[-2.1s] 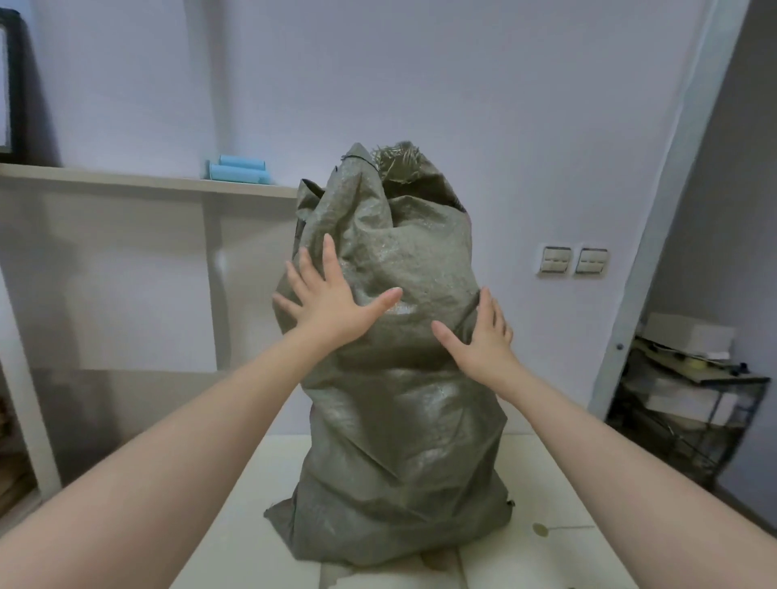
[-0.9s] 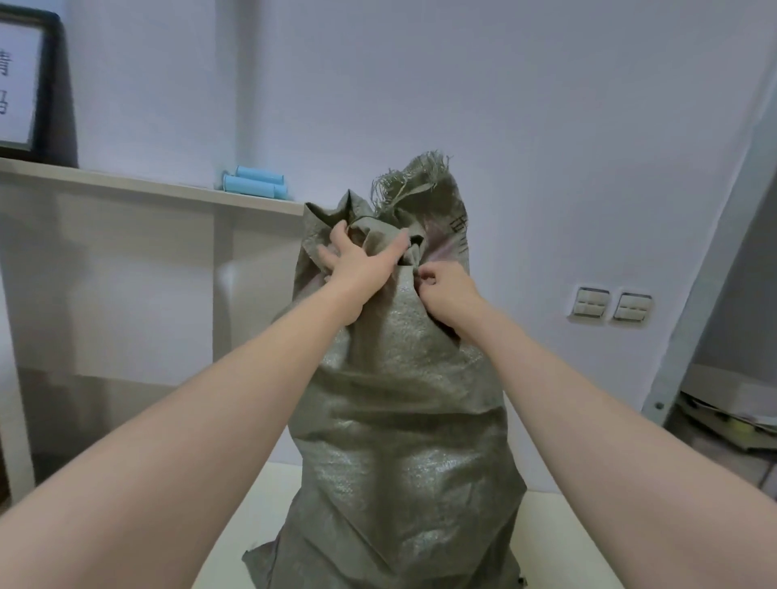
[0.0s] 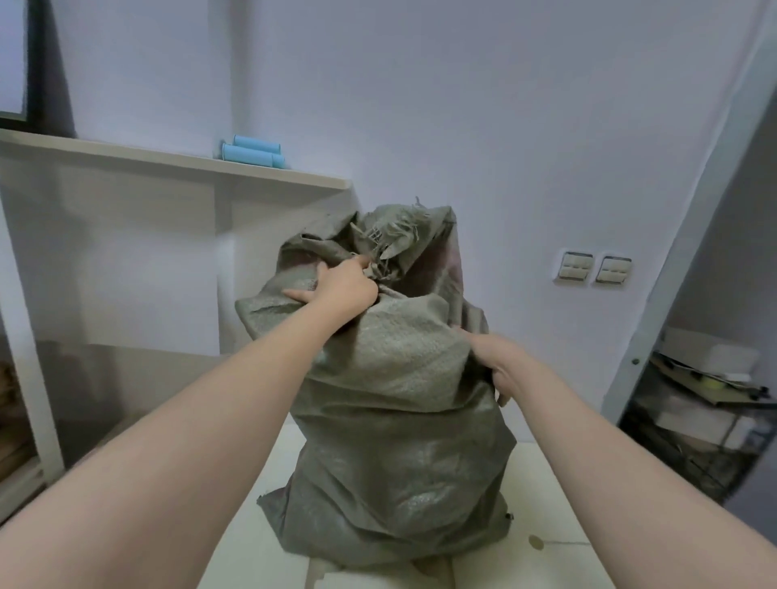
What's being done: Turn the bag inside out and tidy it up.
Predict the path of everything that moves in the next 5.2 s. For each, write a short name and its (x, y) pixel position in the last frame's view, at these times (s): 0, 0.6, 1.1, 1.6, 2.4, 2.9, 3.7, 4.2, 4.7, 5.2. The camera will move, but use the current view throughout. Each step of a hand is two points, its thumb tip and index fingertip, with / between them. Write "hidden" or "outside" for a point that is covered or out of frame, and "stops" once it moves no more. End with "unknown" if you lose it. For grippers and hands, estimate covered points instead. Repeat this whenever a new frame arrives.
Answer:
gray-green woven sack: (388, 389) (400, 397) (494, 420) (457, 483) (439, 515) (417, 521) (373, 464) (441, 429) (452, 371) (413, 330)
left hand: (355, 285)/(369, 253) (360, 278)/(374, 263) (366, 331)/(366, 321) (324, 450)/(290, 460) (342, 473)/(324, 443) (274, 480)/(249, 436) (228, 503)/(239, 456) (331, 494)/(333, 456) (366, 471)/(358, 449) (272, 364)/(276, 378)
right hand: (446, 320)/(469, 342) (507, 300)/(508, 310) (479, 244)/(468, 273) (336, 407)/(339, 435) (449, 438)/(491, 409) (479, 437)/(471, 438) (358, 361)/(356, 366) (404, 355)/(400, 358) (373, 331)/(372, 338) (311, 357)/(302, 371)

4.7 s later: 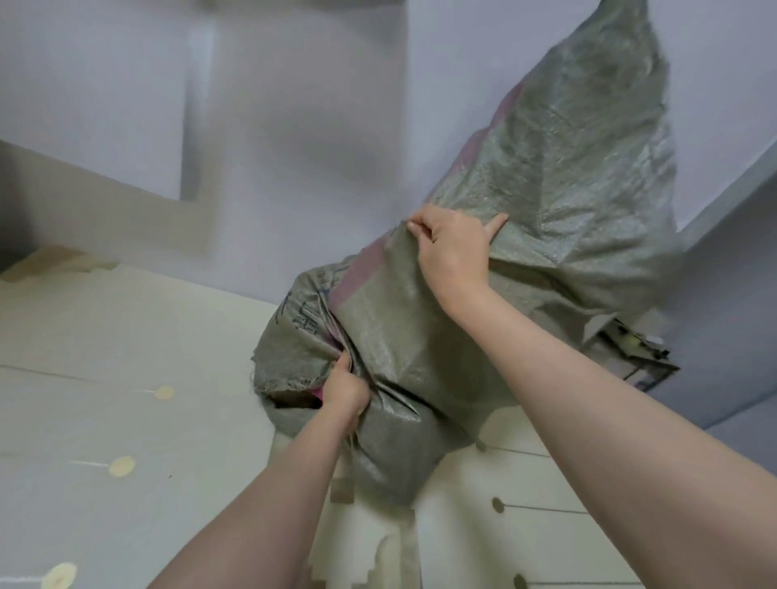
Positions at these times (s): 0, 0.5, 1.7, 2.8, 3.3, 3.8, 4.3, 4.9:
gray-green woven sack: (474, 285) (454, 226) (427, 215) (387, 214) (410, 224) (444, 275) (444, 262) (476, 272)
left hand: (358, 369)/(348, 344) (281, 226)/(271, 246) (300, 140)/(301, 149) (210, 214)/(204, 223) (277, 232)/(311, 249) (336, 280)/(346, 288) (333, 233)/(337, 254) (421, 109)/(352, 156)
right hand: (422, 217)/(413, 225) (338, 231)/(321, 245) (493, 201)/(538, 192) (495, 244)/(484, 254) (510, 232)/(486, 244) (531, 274)/(522, 270) (518, 256)/(524, 248) (581, 284)/(580, 278)

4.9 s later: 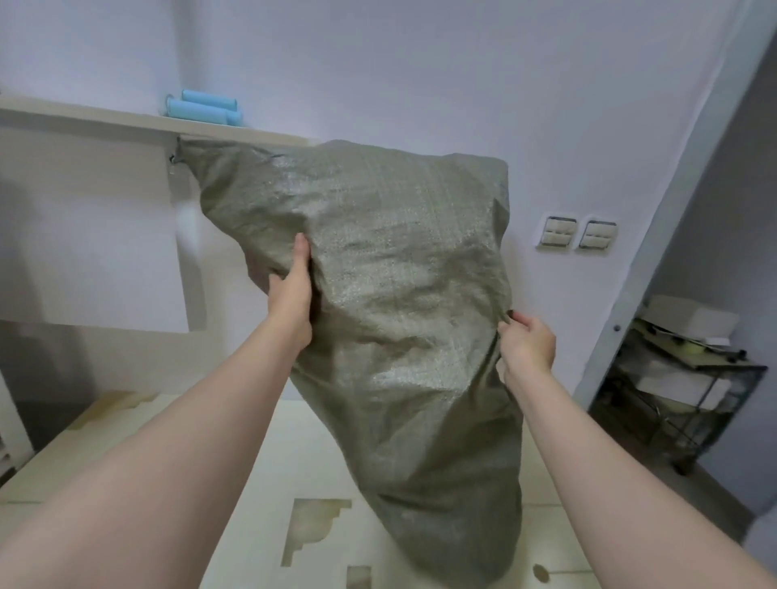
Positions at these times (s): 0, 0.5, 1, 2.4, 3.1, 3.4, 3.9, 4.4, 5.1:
gray-green woven sack: (401, 334) (400, 329) (386, 309) (371, 317) (394, 266) (391, 298) (389, 304) (394, 272) (382, 311)
left hand: (301, 233)/(281, 272) (290, 247)/(304, 251) (270, 209)/(286, 205) (252, 172)/(225, 197) (266, 0)/(283, 3) (273, 109)/(272, 111) (294, 102)/(287, 102) (302, 63)/(304, 69) (289, 136)/(296, 157)
right hand: (504, 320)/(509, 313) (474, 293)/(468, 294) (485, 282)/(470, 276) (541, 244)/(527, 231) (571, 73)/(550, 65) (526, 151)/(513, 165) (535, 148)/(529, 178) (543, 92)/(526, 127) (518, 196)/(508, 203)

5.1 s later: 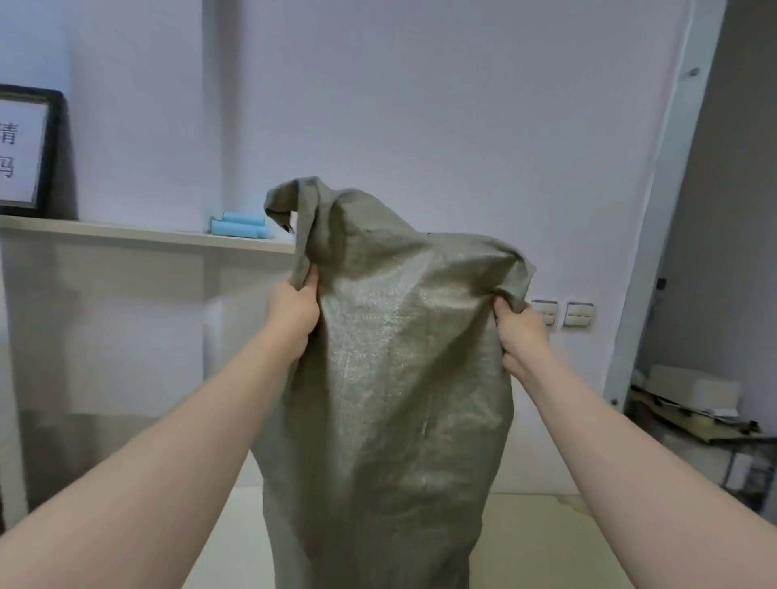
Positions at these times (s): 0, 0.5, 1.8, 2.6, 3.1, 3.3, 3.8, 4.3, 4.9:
gray-green woven sack: (388, 395) (398, 357) (390, 390) (372, 403) (373, 382) (364, 391) (364, 402) (386, 369) (364, 403)
left hand: (315, 260)/(318, 272) (308, 247)/(269, 182) (427, 255)/(391, 232) (387, 228)/(369, 241) (390, 210)/(368, 186) (380, 217)/(349, 201) (389, 258)/(380, 245) (388, 211)/(374, 193) (398, 324)/(369, 255)
right hand: (494, 295)/(488, 300) (511, 248)/(518, 252) (423, 251)/(440, 265) (435, 269)/(451, 247) (440, 266)/(447, 225) (406, 259)/(421, 277) (435, 300)/(428, 286) (453, 236)/(471, 212) (411, 305)/(436, 292)

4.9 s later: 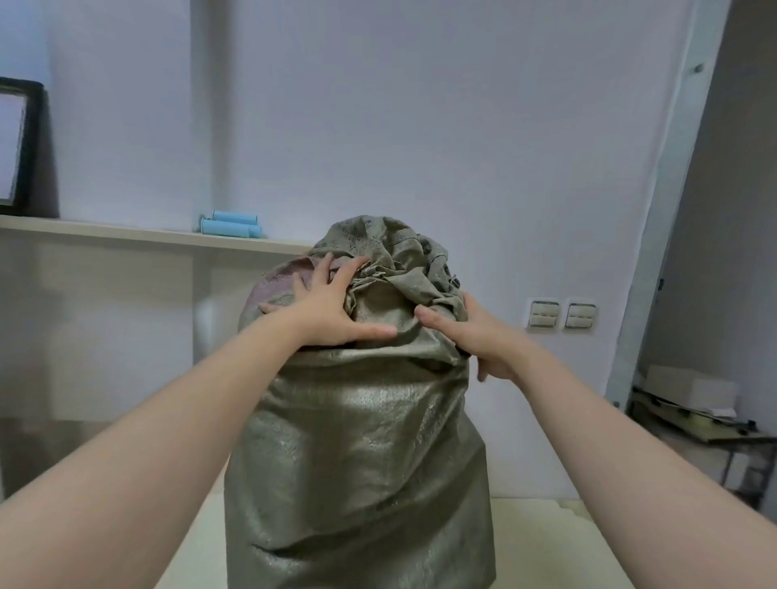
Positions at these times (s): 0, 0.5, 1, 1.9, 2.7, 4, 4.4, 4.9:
gray-green woven sack: (362, 413) (363, 420) (382, 414) (386, 376) (378, 425) (392, 437) (389, 434) (389, 376)
left hand: (398, 329)/(367, 256) (370, 347)/(356, 264) (381, 280)/(377, 272) (387, 214)/(376, 206) (385, 369)/(366, 284) (447, 368)/(400, 326) (417, 339)/(344, 302) (373, 263)/(378, 233)
right hand: (412, 309)/(438, 295) (428, 274)/(429, 275) (442, 270)/(459, 274) (440, 217)/(454, 242) (435, 317)/(442, 318) (439, 291)/(447, 295) (435, 329)/(452, 301) (442, 239)/(450, 219)

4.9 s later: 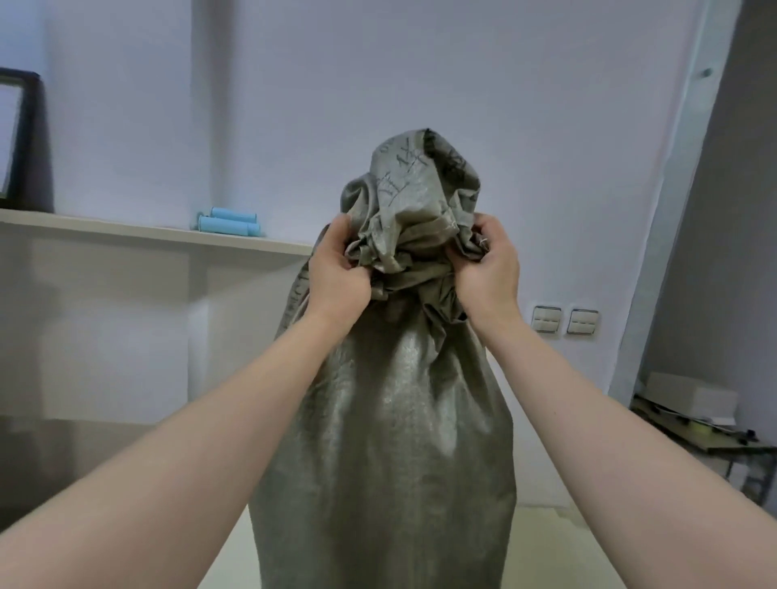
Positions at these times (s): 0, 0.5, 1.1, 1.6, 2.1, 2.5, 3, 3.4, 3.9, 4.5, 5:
gray-green woven sack: (388, 383) (378, 424) (375, 436) (382, 393) (377, 410) (376, 430) (383, 431) (387, 424) (391, 392) (389, 438) (391, 440)
left hand: (374, 265)/(380, 234) (426, 275)/(388, 261) (392, 324)/(366, 280) (347, 265)/(371, 217) (362, 289)/(375, 276) (378, 325)/(330, 258) (358, 348)/(354, 290) (351, 344)/(349, 279) (366, 293)/(360, 216) (415, 300)/(353, 293) (389, 341)/(380, 284)
right hand: (446, 241)/(455, 221) (419, 328)/(425, 302) (429, 321)/(451, 276) (478, 270)/(444, 236) (387, 362)/(392, 267) (398, 305)/(449, 277) (416, 334)/(475, 284) (438, 331)/(451, 290) (455, 287)/(431, 255) (422, 307)/(443, 296) (438, 332)/(477, 285)

